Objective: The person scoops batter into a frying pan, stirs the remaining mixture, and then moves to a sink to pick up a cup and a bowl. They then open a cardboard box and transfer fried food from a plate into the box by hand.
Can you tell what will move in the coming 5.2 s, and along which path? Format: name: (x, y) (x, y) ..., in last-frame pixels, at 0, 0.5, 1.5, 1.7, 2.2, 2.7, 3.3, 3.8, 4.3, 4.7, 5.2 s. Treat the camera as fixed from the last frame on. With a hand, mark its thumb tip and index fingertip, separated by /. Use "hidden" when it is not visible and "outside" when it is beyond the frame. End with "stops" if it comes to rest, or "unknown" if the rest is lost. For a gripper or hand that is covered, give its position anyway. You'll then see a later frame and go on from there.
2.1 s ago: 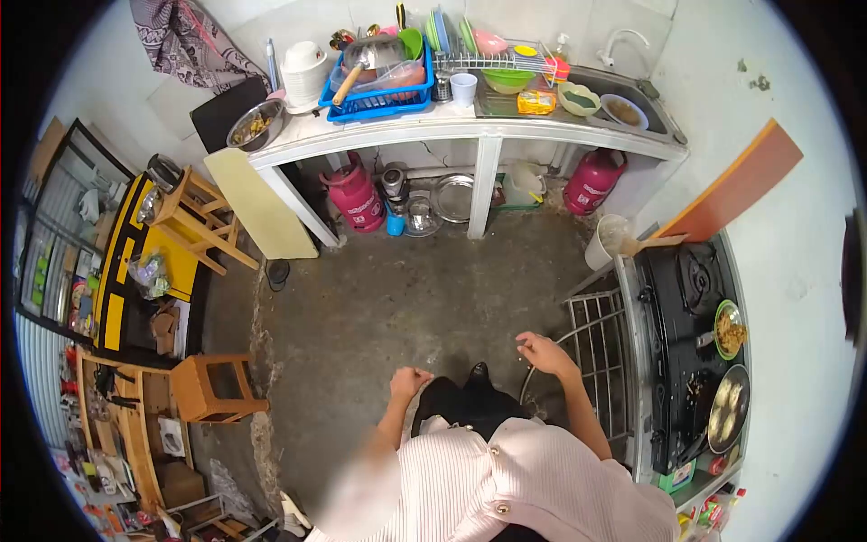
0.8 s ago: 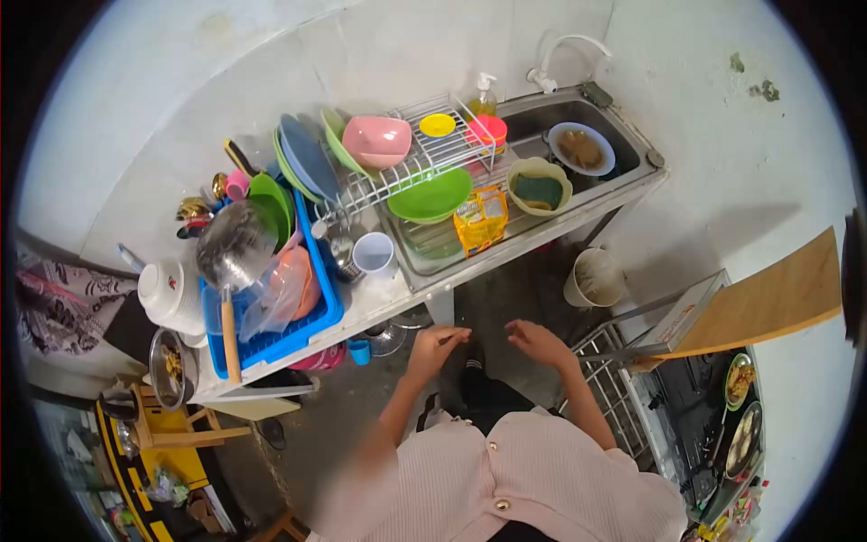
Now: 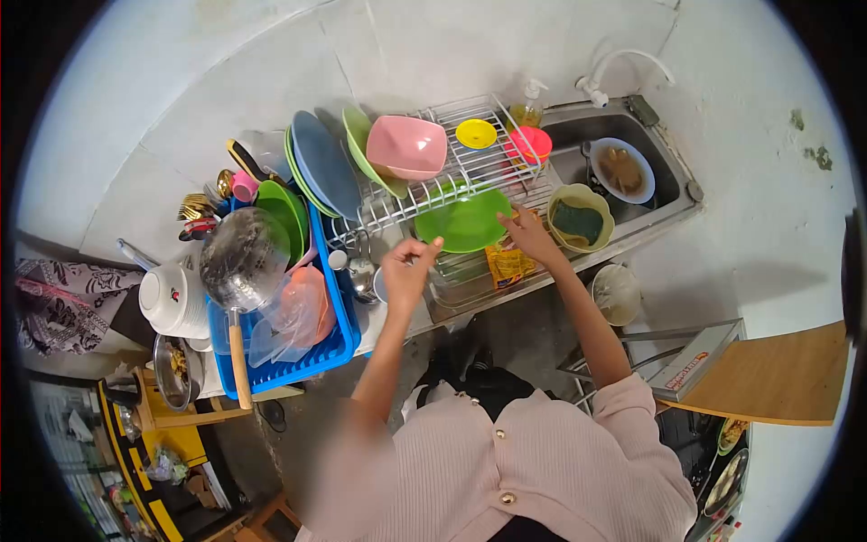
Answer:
pink square bowl: (406, 148) (406, 148) (406, 148) (406, 148) (414, 146) (501, 209) (558, 485) outside outside outside outside
left hand: (433, 244)/(434, 254) (451, 316)/(437, 296) (416, 305)/(370, 295) (416, 306)/(371, 294) (425, 307)/(373, 280) (447, 314)/(408, 251) (523, 473)/(560, 429) outside outside outside outside
right hand: (502, 220)/(510, 208) (499, 227)/(498, 216) (489, 208)/(506, 193) (432, 181)/(444, 180) (446, 152)/(449, 147) (549, 241)/(557, 219) (551, 522)/(573, 513) outside outside outside outside

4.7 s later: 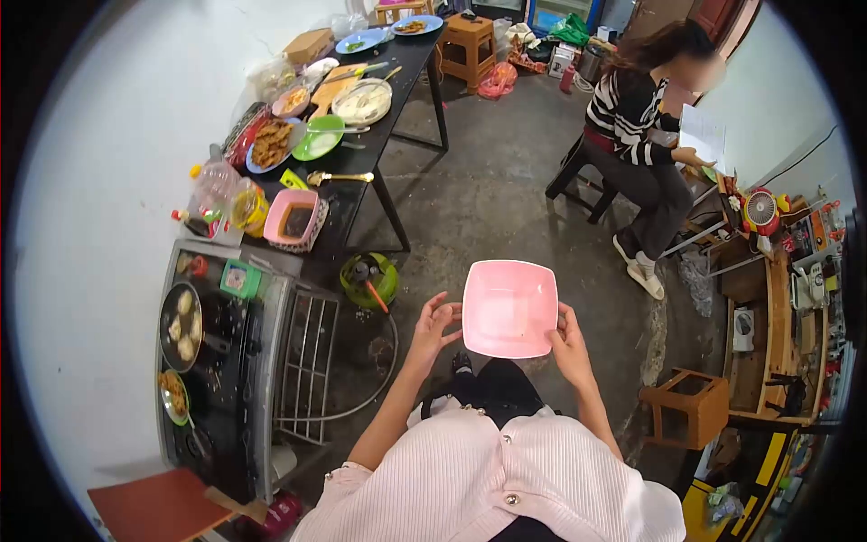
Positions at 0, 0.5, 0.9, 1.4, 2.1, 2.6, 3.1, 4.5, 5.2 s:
pink square bowl: (509, 309) (503, 162) (495, 77) (451, 32) (371, 30) (363, 33) (357, 45) (312, 72) (312, 73)
left hand: (452, 310)/(446, 295) (451, 175)/(441, 173) (456, 100)/(454, 101) (419, 36)/(418, 38) (356, 42)/(366, 42) (310, 64)/(298, 67) (305, 47)/(306, 48) (293, 40)/(294, 42) (324, 35)/(321, 39)
right hand: (549, 330)/(554, 303) (536, 174)/(535, 160) (523, 84)/(520, 77) (475, 35)/(473, 32) (390, 25)/(384, 27) (380, 28)/(376, 30) (372, 38)/(368, 41) (323, 62)/(322, 65) (337, 43)/(332, 45)

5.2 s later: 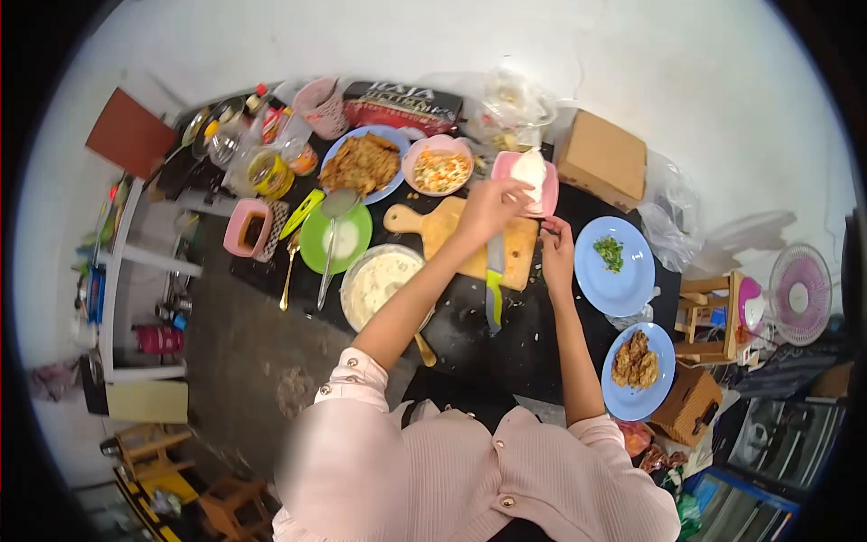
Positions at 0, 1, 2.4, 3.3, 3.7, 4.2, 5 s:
left hand: (527, 204)/(524, 198) (309, 338)/(315, 335) (295, 334)/(299, 333) (280, 270)/(276, 261) (280, 272)/(278, 269) (296, 275)/(300, 281) (286, 276)/(280, 258)
right hand: (544, 232)/(547, 220) (320, 340)/(319, 324) (294, 311)/(300, 301) (309, 296)/(326, 284) (312, 280)/(316, 281) (343, 307)/(338, 315) (322, 300)/(334, 293)

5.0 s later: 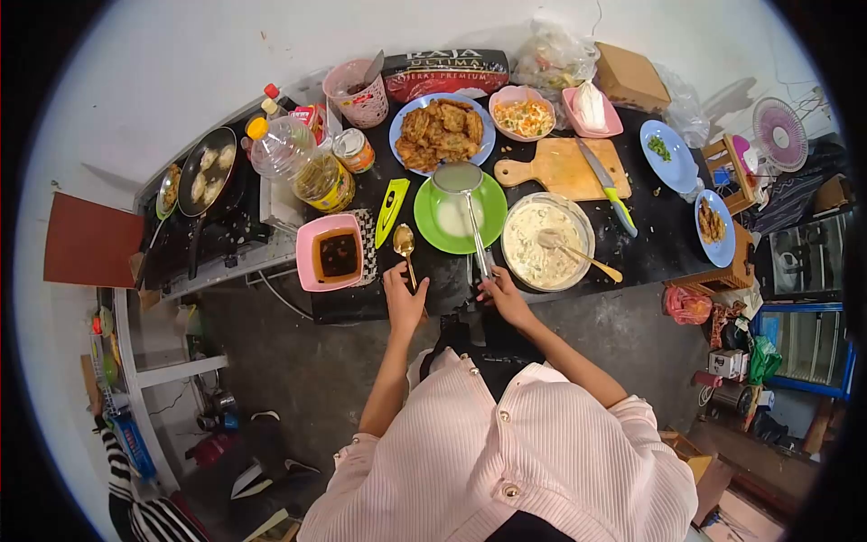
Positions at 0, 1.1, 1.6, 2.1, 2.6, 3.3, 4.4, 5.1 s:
metal mesh strainer: (462, 188) (461, 189) (461, 189) (461, 189) (461, 189) (461, 189) (462, 187) (417, 200)
gold spoon: (406, 253) (416, 229) (439, 236) (385, 224) (387, 216) (381, 207) (373, 187) (373, 187)
green bowl with white residue: (461, 211) (461, 211) (461, 211) (461, 211) (461, 211) (461, 211) (461, 211) (413, 221)
left hand: (424, 279)/(405, 263) (408, 274)/(412, 264) (449, 264)/(446, 252) (383, 252)/(379, 246) (389, 241)/(385, 236) (390, 234)/(383, 227) (437, 249)/(417, 240) (392, 250)/(382, 240)
right hand: (485, 281)/(486, 270) (491, 292)/(503, 262) (458, 295)/(451, 302) (434, 284)/(429, 277) (448, 295)/(439, 290) (454, 300)/(445, 297) (483, 278)/(493, 256) (438, 286)/(435, 273)

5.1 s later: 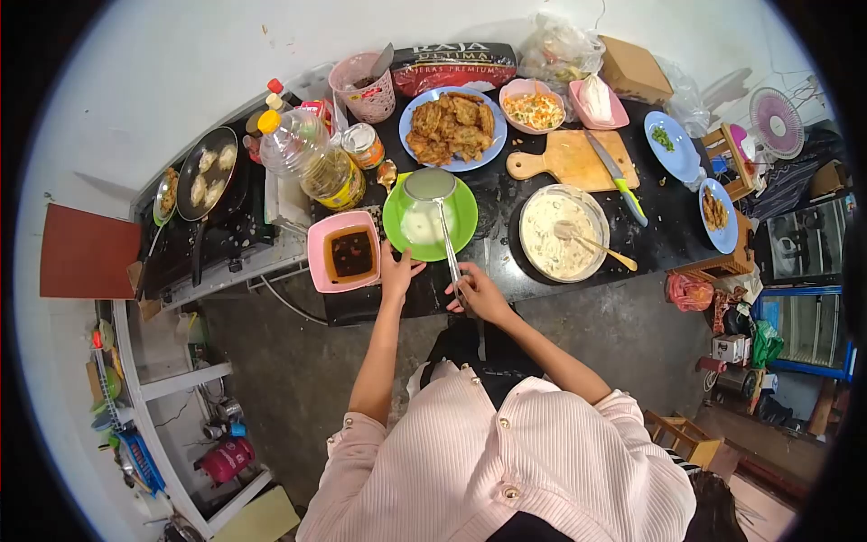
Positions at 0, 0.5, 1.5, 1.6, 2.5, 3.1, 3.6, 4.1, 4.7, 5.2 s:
metal mesh strainer: (435, 194) (429, 184) (292, 274) (285, 267) (340, 232) (354, 258) stops
left hand: (410, 246)/(398, 237) (434, 287)/(429, 276) (321, 419)/(316, 407) (297, 426)/(292, 417) (298, 365)/(297, 353) (252, 395)/(251, 382) (224, 465)/(223, 460) (166, 454)/(163, 447) (104, 405)/(101, 408) (90, 400)/(95, 400)
right hand: (459, 281)/(455, 268) (473, 282)/(469, 266) (338, 363)/(339, 369) (329, 361)/(333, 360) (351, 320)/(364, 303) (235, 377)/(231, 364) (211, 439)/(211, 431) (142, 436)/(140, 432) (92, 375)/(93, 363) (81, 368)/(85, 366)

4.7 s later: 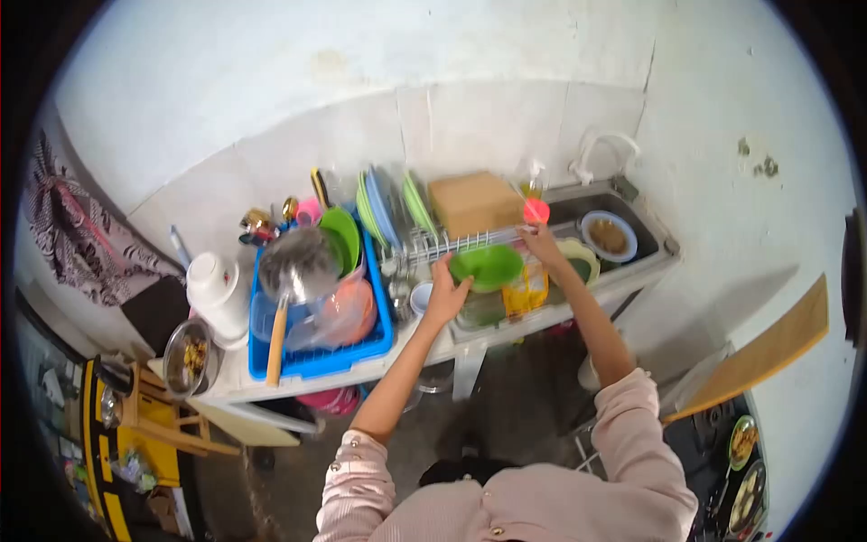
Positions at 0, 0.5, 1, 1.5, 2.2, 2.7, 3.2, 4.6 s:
brown cardboard box: (475, 203) (488, 186) (545, 310) (562, 528) hidden hidden hidden hidden
left hand: (469, 279)/(450, 253) (463, 215)/(450, 215) (502, 349)/(507, 325) (509, 529)/(526, 503) outside unknown
right hand: (516, 229)/(527, 223) (533, 198)/(527, 202) (561, 355)/(598, 323) (504, 534)/(564, 531) unknown

